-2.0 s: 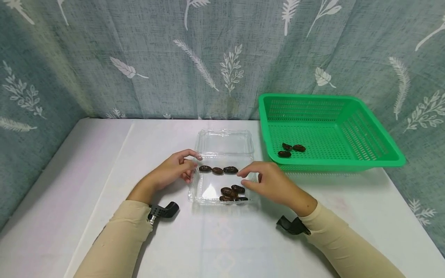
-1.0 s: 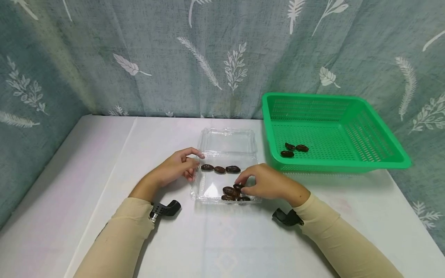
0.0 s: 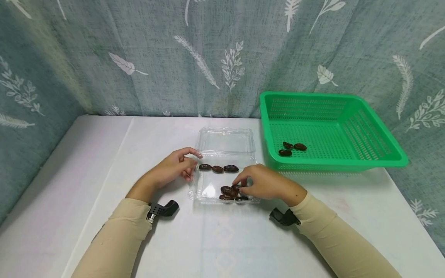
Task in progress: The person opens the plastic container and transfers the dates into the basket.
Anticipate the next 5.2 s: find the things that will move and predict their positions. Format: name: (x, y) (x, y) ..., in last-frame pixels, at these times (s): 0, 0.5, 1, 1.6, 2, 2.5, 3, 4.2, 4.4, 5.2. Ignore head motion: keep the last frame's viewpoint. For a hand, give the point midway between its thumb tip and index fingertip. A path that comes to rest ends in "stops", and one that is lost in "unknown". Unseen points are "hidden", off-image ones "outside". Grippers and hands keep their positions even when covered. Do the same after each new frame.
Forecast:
dark brown date: (237, 187) (237, 185) (243, 178) (256, 155) (274, 136) (292, 129) (293, 135) (290, 140) stops
right hand: (232, 188) (231, 184) (237, 178) (250, 157) (265, 138) (286, 130) (286, 135) (285, 134) (280, 131) (239, 162)

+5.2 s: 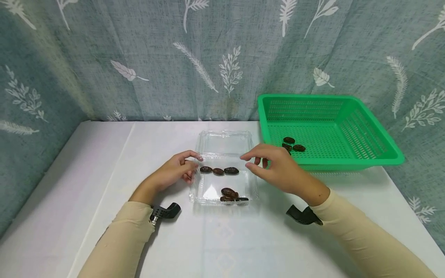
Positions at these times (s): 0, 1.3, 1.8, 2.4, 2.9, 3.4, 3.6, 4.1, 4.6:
large brown date: (229, 192) (229, 192) (228, 192) (227, 189) (228, 182) (244, 148) (260, 135) (293, 126) (305, 131)
right hand: (238, 163) (222, 190) (222, 192) (222, 189) (222, 181) (239, 148) (254, 135) (286, 125) (298, 130)

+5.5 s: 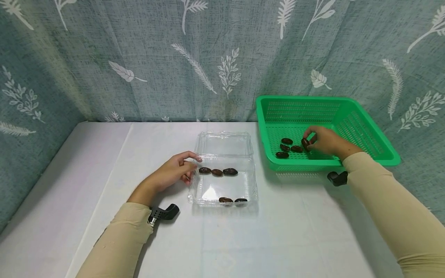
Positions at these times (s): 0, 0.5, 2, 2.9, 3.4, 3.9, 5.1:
reddish brown date: (225, 200) (225, 200) (225, 200) (224, 197) (222, 194) (222, 192) (267, 127)
right hand: (298, 143) (299, 143) (216, 194) (219, 199) (217, 195) (217, 194) (263, 128)

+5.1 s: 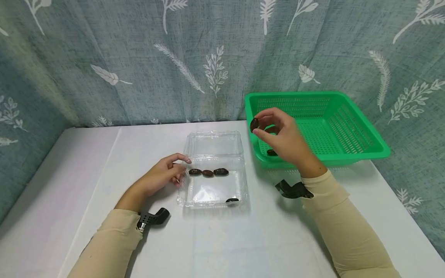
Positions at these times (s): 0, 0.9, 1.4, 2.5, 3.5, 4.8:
reddish brown date: (254, 125) (264, 139) (261, 144) (262, 146) hidden hidden
right hand: (249, 126) (258, 139) (255, 144) (257, 141) (249, 133) (222, 192)

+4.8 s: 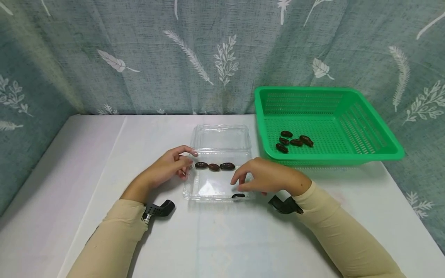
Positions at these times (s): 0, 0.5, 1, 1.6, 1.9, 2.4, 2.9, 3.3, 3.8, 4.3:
blackish date: (238, 195) (238, 195) (239, 197) (240, 197) (238, 196) (244, 185) (266, 152) (287, 131) (293, 133) (289, 135)
right hand: (230, 188) (230, 193) (233, 195) (234, 195) (233, 195) (238, 186) (261, 153) (280, 131) (286, 133) (283, 134)

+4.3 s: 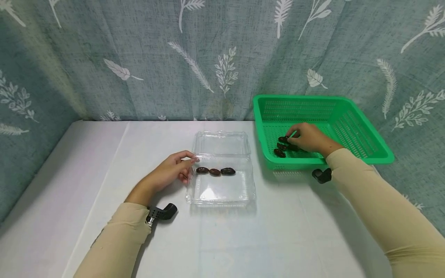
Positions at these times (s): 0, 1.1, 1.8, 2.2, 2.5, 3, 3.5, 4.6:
long blackish date: (227, 171) (227, 171) (227, 171) (227, 171) (227, 172) (227, 175) (225, 176) (247, 147)
right hand: (280, 139) (246, 151) (220, 166) (222, 168) (222, 170) (222, 174) (218, 179) (244, 151)

